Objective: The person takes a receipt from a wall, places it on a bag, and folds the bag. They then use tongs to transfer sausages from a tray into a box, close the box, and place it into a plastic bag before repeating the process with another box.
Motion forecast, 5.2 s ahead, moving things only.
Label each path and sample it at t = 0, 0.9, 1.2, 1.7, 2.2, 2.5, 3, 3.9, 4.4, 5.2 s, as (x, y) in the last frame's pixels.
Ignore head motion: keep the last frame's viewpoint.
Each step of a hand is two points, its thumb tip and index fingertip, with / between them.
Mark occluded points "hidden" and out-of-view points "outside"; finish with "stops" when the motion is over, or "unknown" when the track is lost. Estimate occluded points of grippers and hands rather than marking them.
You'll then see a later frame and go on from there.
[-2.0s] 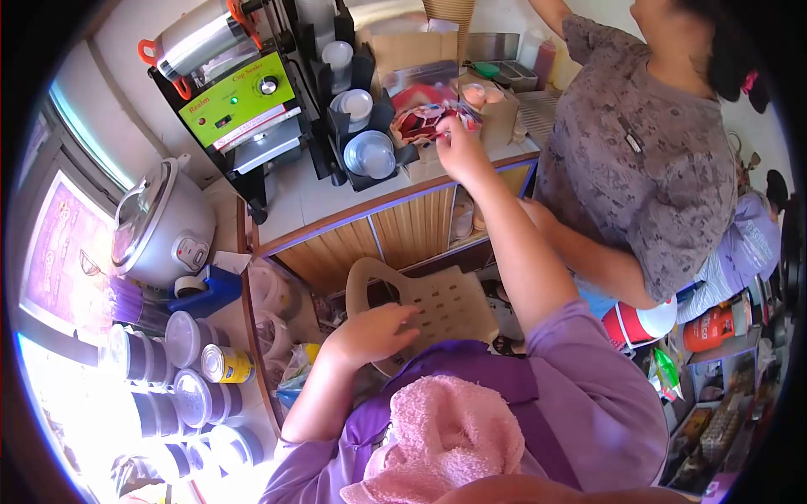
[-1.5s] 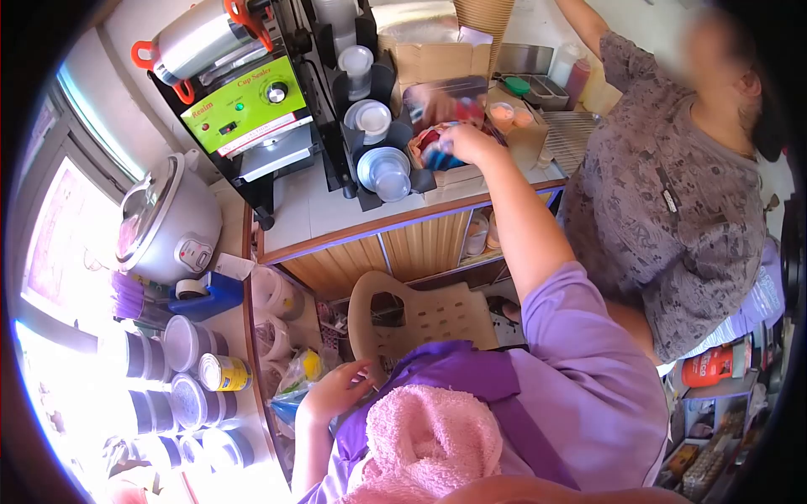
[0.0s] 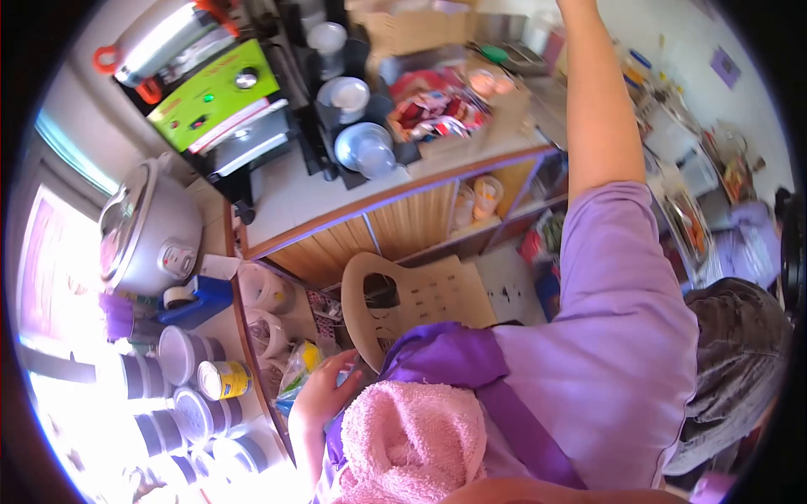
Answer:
white paper receipt: hidden hidden hidden outside outside outside outside (512, 293) (330, 395) outside
left hand: (359, 376)/(353, 353) (423, 333)/(420, 313) (522, 284)/(511, 269) (549, 262)/(530, 249) (564, 212)/(542, 205) (555, 219)/(533, 219) (567, 220)/(543, 222) (469, 300)/(455, 291) (313, 394)/(312, 397) outside
right hand: outside (579, 131)/(580, 128) (571, 136)/(567, 126) (621, 66)/(613, 61) outside outside outside (482, 277)/(458, 285) (308, 374)/(303, 373) outside

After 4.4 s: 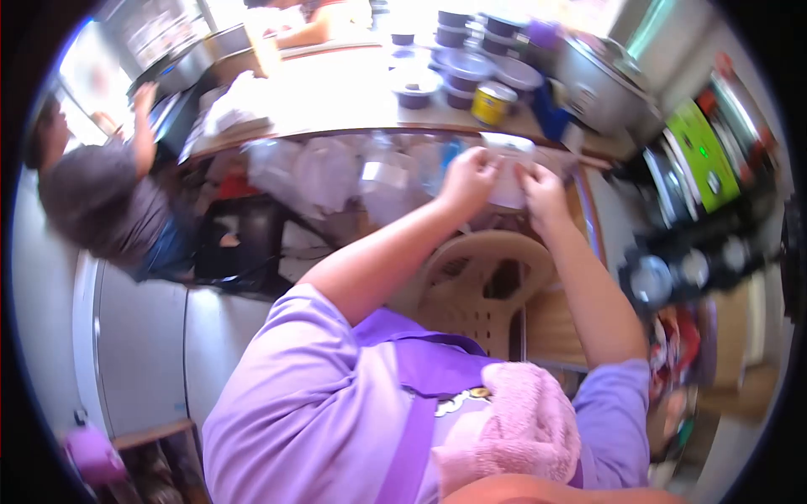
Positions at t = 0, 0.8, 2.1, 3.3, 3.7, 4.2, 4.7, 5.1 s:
white paper receipt: (507, 170) (220, 79) (227, 90) (241, 84) stops
left hand: (500, 161)/(491, 161) (212, 71)/(214, 74) (220, 84)/(224, 85) (241, 65)/(240, 58) (375, 326)/(381, 307) (391, 372)/(400, 350) (385, 372)/(388, 357) (380, 366)/(383, 355)
right hand: (514, 166)/(511, 164) (217, 69)/(223, 69) (223, 79)/(226, 79) (278, 142)/(276, 144) (436, 339)/(440, 348) (484, 396)/(477, 401) (461, 382)/(457, 383) (446, 378)/(443, 378)

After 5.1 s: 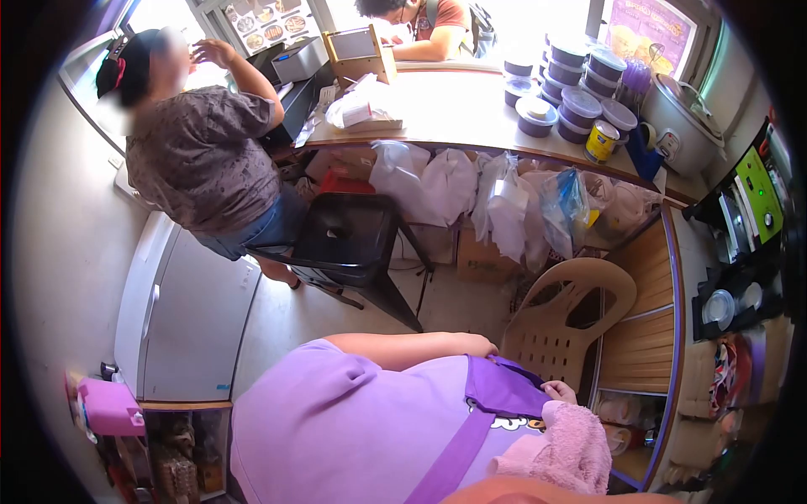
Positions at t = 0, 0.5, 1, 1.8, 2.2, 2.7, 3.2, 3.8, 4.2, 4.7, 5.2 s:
colorful striped cloth: (724, 374) (724, 374) (724, 374) (724, 374) (724, 374) (726, 372) (720, 373) (736, 322) (677, 332) (586, 359) (584, 382)
large foil-lined takeout box: hidden (744, 367) (744, 367) (744, 367) (744, 367) (744, 367) (744, 367) (731, 370) (723, 371) (742, 371) outside
left hand: (495, 367)/(495, 358) (523, 355)/(524, 347) (715, 405)/(724, 405) (716, 417)/(718, 413) (723, 409)/(726, 407) (716, 404)/(722, 402) (729, 366)/(729, 367) (762, 309)/(761, 298) (709, 320)/(704, 308) (591, 365)/(588, 356) (575, 379)/(575, 376)
right hand: (547, 387)/(542, 387) (557, 384)/(555, 384) (586, 483)/(587, 480) outside outside unknown

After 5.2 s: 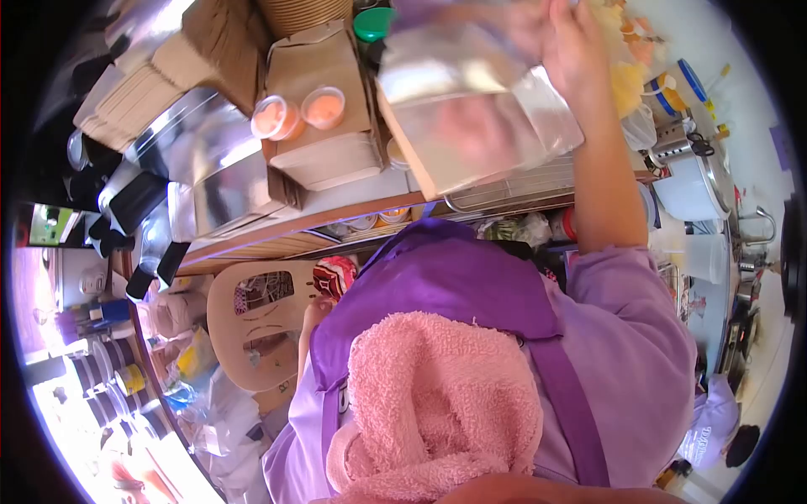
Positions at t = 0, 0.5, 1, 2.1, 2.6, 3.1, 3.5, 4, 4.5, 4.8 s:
large foil-lined takeout box: (473, 107) (492, 122) stops
metal tongs: hidden hidden (669, 300) (679, 312) (678, 335) (675, 315) (676, 289) (674, 287) (675, 299) (674, 303)
left hand: (329, 303)/(328, 298) (378, 264)/(381, 248) (471, 263)/(478, 261) (508, 278)/(510, 268) (520, 286)/(519, 281) (510, 285)/(505, 279) (483, 279)/(480, 271) unknown
right hand: outside (547, 91)/(563, 72) (640, 276)/(649, 269) (660, 310)/(669, 307) (672, 317)/(670, 316) (672, 324)/(664, 320) (676, 298)/(666, 295) (673, 293)/(663, 291) (668, 310)/(659, 305) (665, 314)/(655, 312)

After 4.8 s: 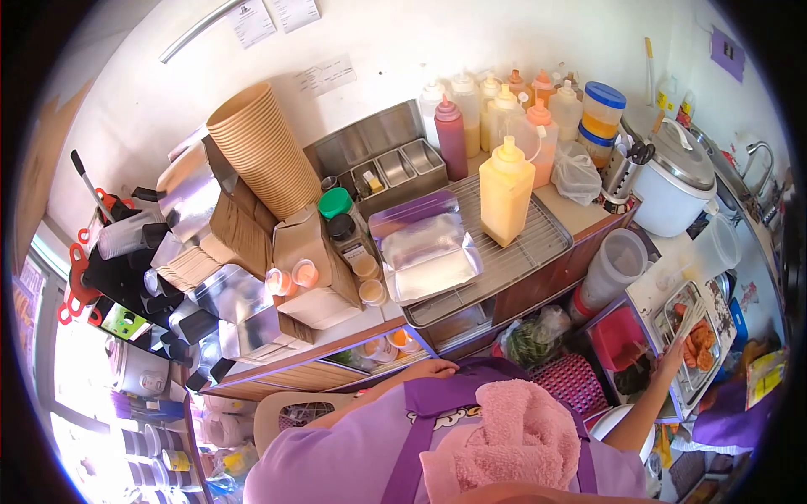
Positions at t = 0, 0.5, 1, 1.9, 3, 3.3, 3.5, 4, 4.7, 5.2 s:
metal tongs: (690, 319) (694, 323) (702, 329) (716, 339) hidden hidden hidden hidden hidden (718, 301)
long red sausage: (687, 309) (687, 309) (687, 309) (687, 309) hidden hidden hidden hidden hidden (708, 286)
left hand: (453, 373)/(458, 368) (461, 373)/(464, 370) (475, 374)/(480, 371) (526, 375)/(526, 373) (510, 386)/(504, 379) (507, 388)/(500, 381) (506, 388)/(500, 380) (505, 391)/(500, 383) (501, 390)/(498, 382) (497, 396)/(500, 383)
right hand: (682, 337)/(673, 341) (685, 341)/(677, 343) (706, 384)/(706, 380) (722, 351)/(729, 338) unknown

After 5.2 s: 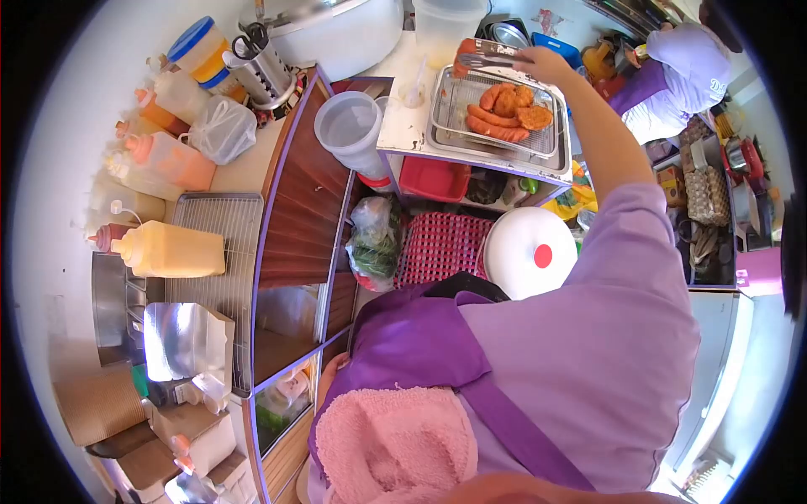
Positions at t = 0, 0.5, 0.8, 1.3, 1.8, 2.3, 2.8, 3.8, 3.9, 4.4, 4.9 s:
metal tongs: (493, 59) (529, 80) (538, 80) (535, 86) (561, 125) (567, 125) (541, 122) (517, 91) (509, 89) (429, 93) (166, 265)
long red sausage: (464, 58) (496, 60) (500, 53) (499, 54) (544, 102) (552, 99) (512, 95) (465, 60) (456, 60) (325, 80) (149, 312)
left hand: (353, 369)/(348, 353) (343, 358)/(340, 344) (316, 369)/(312, 355) (307, 372)/(303, 359) (315, 378)/(313, 363) (321, 374)/(319, 361) (319, 374)/(317, 360) (312, 379)/(309, 363) (313, 379)/(310, 363) (281, 387)/(273, 374) (227, 398)/(216, 393)
right hand: (515, 65)/(516, 55) (546, 102)/(540, 97) (554, 110)/(544, 103) (547, 119)/(538, 121) (569, 144)/(563, 146) (573, 147)/(567, 146) (549, 147)/(541, 153) (533, 125)/(524, 132) (529, 124)/(520, 129) (457, 123)/(462, 127) (178, 264)/(178, 250)

